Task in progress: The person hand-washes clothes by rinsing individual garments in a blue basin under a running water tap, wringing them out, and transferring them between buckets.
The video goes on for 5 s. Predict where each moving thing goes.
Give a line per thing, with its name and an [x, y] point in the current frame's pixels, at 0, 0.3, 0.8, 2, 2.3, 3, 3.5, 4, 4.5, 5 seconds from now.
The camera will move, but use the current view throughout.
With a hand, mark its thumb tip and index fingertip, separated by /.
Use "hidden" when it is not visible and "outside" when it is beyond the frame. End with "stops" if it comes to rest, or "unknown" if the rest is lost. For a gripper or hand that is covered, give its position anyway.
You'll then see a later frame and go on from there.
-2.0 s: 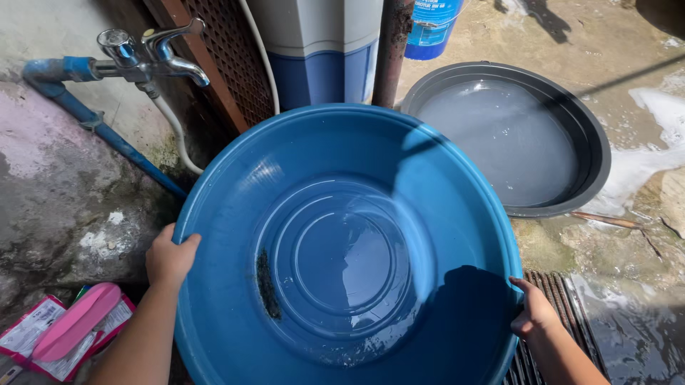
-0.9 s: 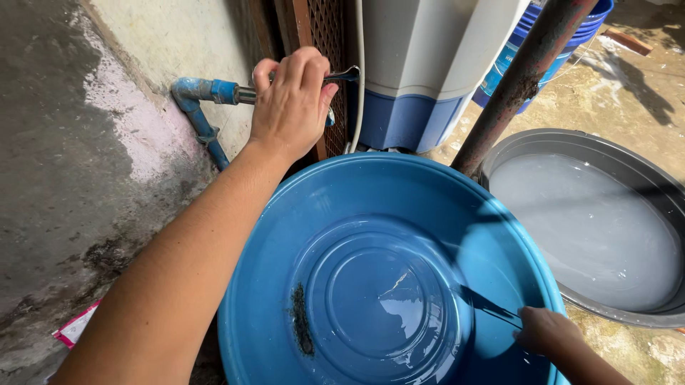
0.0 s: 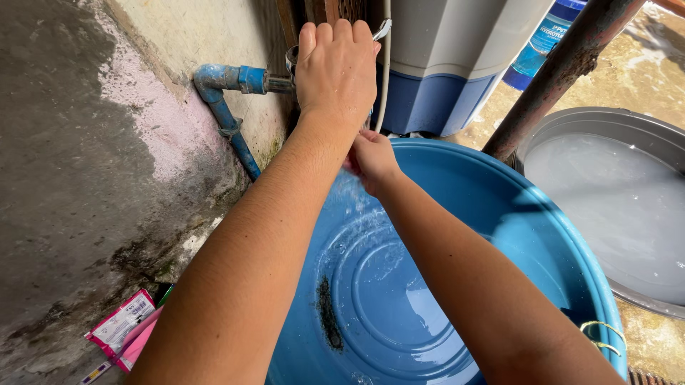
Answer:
chrome tap lever: [379, 32] [417, 28] stops
yellow, mauve and white clothes bunch: hidden hidden hidden outside outside outside outside outside outside [514, 202]
left hand: [375, 46]/[355, 47] [380, 88]/[413, 47] [684, 383]/outside outside outside outside outside outside outside [565, 180]/[564, 159]
right hand: [347, 132]/[344, 141] [386, 168]/[380, 157] outside unknown

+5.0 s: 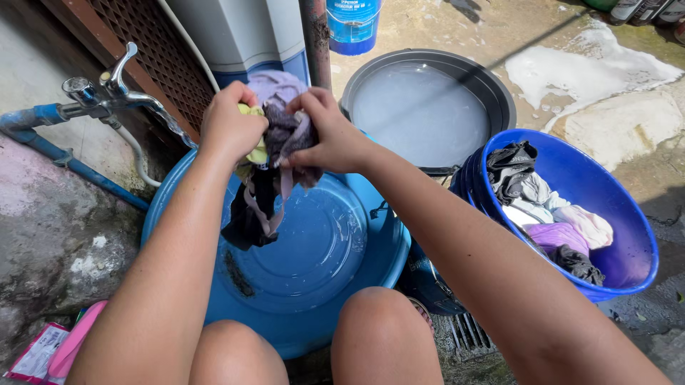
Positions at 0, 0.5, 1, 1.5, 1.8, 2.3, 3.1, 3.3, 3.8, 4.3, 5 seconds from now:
yellow, mauve and white clothes bunch: [273, 144] [286, 225] stops
purple, black and white clothes bunch: [562, 241] [562, 241] [552, 235] [550, 234] [542, 182] [285, 161] [319, 207] stops
black and pale grey clothes bunch: [516, 173] [516, 173] [516, 173] [516, 173] [516, 173] [516, 173] [516, 173] [516, 173] [504, 176] [506, 187] [396, 58]
left hand: [260, 120]/[253, 109] [441, 171]/[444, 160] [526, 247]/[514, 211] [515, 246]/[524, 234] [502, 186]/[504, 155] [265, 139]/[268, 124] [492, 164]/[500, 152] [490, 183]/[502, 174] [502, 185]/[503, 183] [497, 188]/[497, 179] [390, 111]/[360, 26]
right hand: [284, 166]/[285, 108] [514, 190]/[508, 154] [534, 264]/[512, 228] [547, 249]/[534, 221] [559, 200]/[563, 147] [318, 173]/[303, 131] [494, 201]/[525, 157] [495, 242]/[507, 166] [505, 195]/[517, 170] [508, 205]/[522, 185] [398, 93]/[426, 72]

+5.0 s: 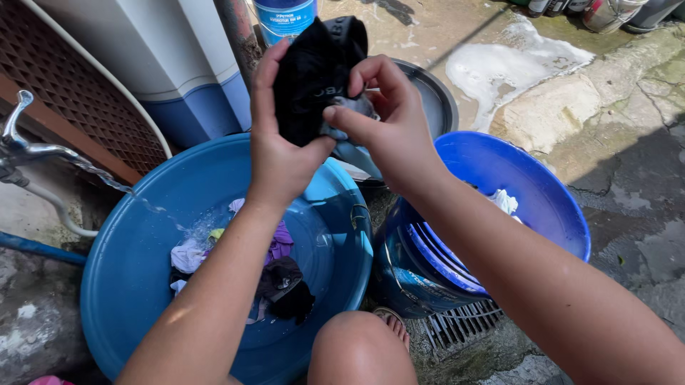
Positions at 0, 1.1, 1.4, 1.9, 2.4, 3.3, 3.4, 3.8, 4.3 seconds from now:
black and pale grey clothes bunch: [326, 86] [204, 225] stops
slate and light blue clothes bunch: hidden hidden [457, 214] [474, 143] [201, 184] [217, 259] stops
pale pink garment: [478, 229] [478, 229] [478, 229] [478, 229] [478, 229] [478, 229] [478, 229] [480, 220] [464, 123]
left hand: [332, 136]/[284, 56] [455, 199]/[462, 189] [453, 204]/[463, 195] [461, 190]/[405, 133] [124, 198]/[143, 147] [465, 200]/[467, 199] [467, 201]/[469, 200] [466, 203]/[470, 199] [459, 192]/[391, 108]
right hand: [334, 120]/[360, 97] [437, 213]/[436, 191] [432, 226]/[431, 211] [485, 150]/[514, 123] [204, 217]/[191, 166] [485, 213]/[508, 193] [476, 212]/[506, 193] [463, 227]/[477, 204] [442, 155]/[442, 118]

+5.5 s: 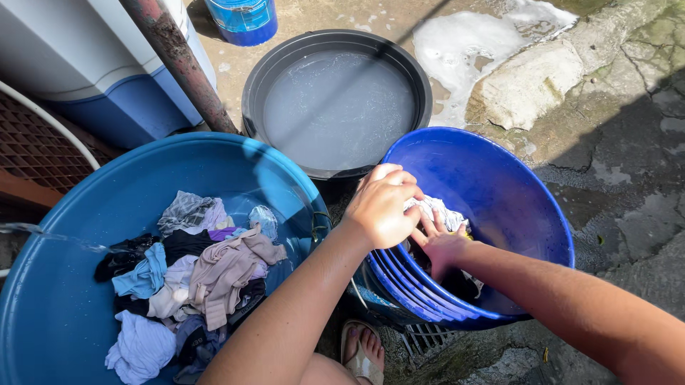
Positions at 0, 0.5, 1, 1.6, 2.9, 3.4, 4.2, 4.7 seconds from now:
large black clothes bunch: [444, 251] [441, 250] [453, 206] [203, 102] [162, 271] stops
striped lilac and grey clothes bunch: hidden hidden hidden hidden [438, 255] [427, 267] [398, 118] [139, 164]
left hand: [416, 208]/[418, 197] [412, 206]/[414, 199] [424, 193]/[415, 161] [219, 170]/[246, 156] [401, 195]/[411, 189] [420, 207]/[417, 199] [399, 207]/[327, 92] [134, 210]/[49, 132]
right hand: [434, 289]/[408, 224] [439, 288]/[414, 232] [470, 250]/[466, 174] [161, 181]/[95, 46] [422, 230]/[432, 195] [413, 288]/[395, 233] [387, 114]/[372, 122] [125, 181]/[154, 141]

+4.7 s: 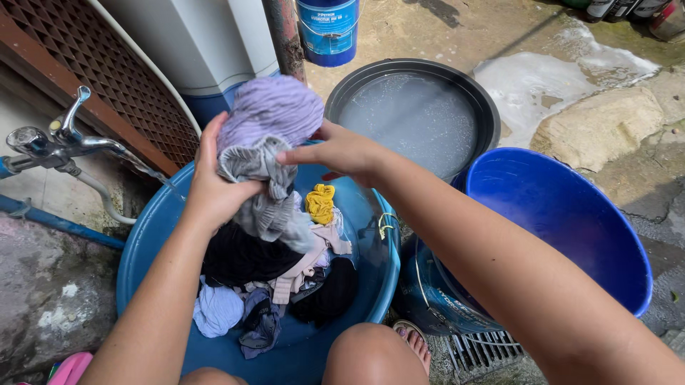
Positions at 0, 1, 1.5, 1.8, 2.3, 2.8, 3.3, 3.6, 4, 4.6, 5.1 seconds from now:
striped lilac and grey clothes bunch: [268, 150] [276, 221] stops
bright purple garment: hidden hidden hidden [492, 197] [401, 84] [282, 163] [344, 213] stops
cream garment: hidden [474, 277] [474, 279] [503, 255] [498, 213] [490, 189] [467, 174] [432, 148] [331, 134] [302, 257] [302, 257]
left hand: [266, 185]/[224, 116] [487, 210]/[485, 203] [494, 213]/[492, 206] [502, 220]/[505, 181] [465, 152]/[370, 75] [315, 198]/[288, 137] [449, 134]/[458, 138] [406, 105]/[413, 107] [290, 111]/[308, 109] [442, 178]/[441, 156] [499, 205]/[501, 206]
right hand: [281, 157]/[290, 131] [446, 274]/[436, 239] [435, 256]/[435, 235] [500, 212]/[500, 200] [427, 138]/[435, 101] [369, 167]/[364, 134] [506, 194]/[515, 130] [486, 195]/[484, 168] [366, 125]/[368, 87] [492, 170]/[491, 154] [459, 293]/[452, 258]

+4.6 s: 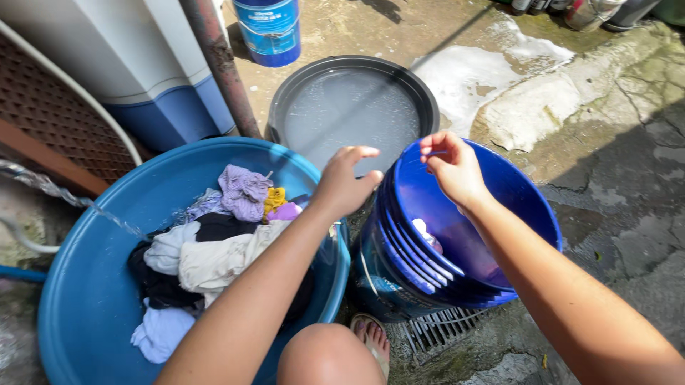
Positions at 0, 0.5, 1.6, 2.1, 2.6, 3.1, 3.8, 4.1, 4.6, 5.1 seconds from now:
brown garment: hidden [400, 263] [441, 171] [276, 161] [279, 222] stops
grey patterned garment: [472, 253] [472, 253] [472, 253] [472, 253] [472, 253] [463, 267] [351, 154] [226, 102] [222, 211] [222, 211]
left hand: [378, 174]/[376, 152] [433, 194]/[435, 195] [457, 207]/[422, 128] [292, 181]/[267, 135] [448, 204]/[448, 196] [446, 213]/[443, 203] [317, 127]/[321, 69] [197, 77]/[191, 43] [361, 161]/[359, 143] [430, 209]/[432, 197]
right hand: [426, 162]/[423, 147] [411, 280]/[405, 248] [456, 190]/[457, 145] [368, 186]/[359, 135] [438, 255]/[431, 219] [448, 262]/[444, 257] [385, 214]/[387, 170] [285, 145]/[288, 102] [427, 157]/[422, 139] [447, 277]/[403, 240]

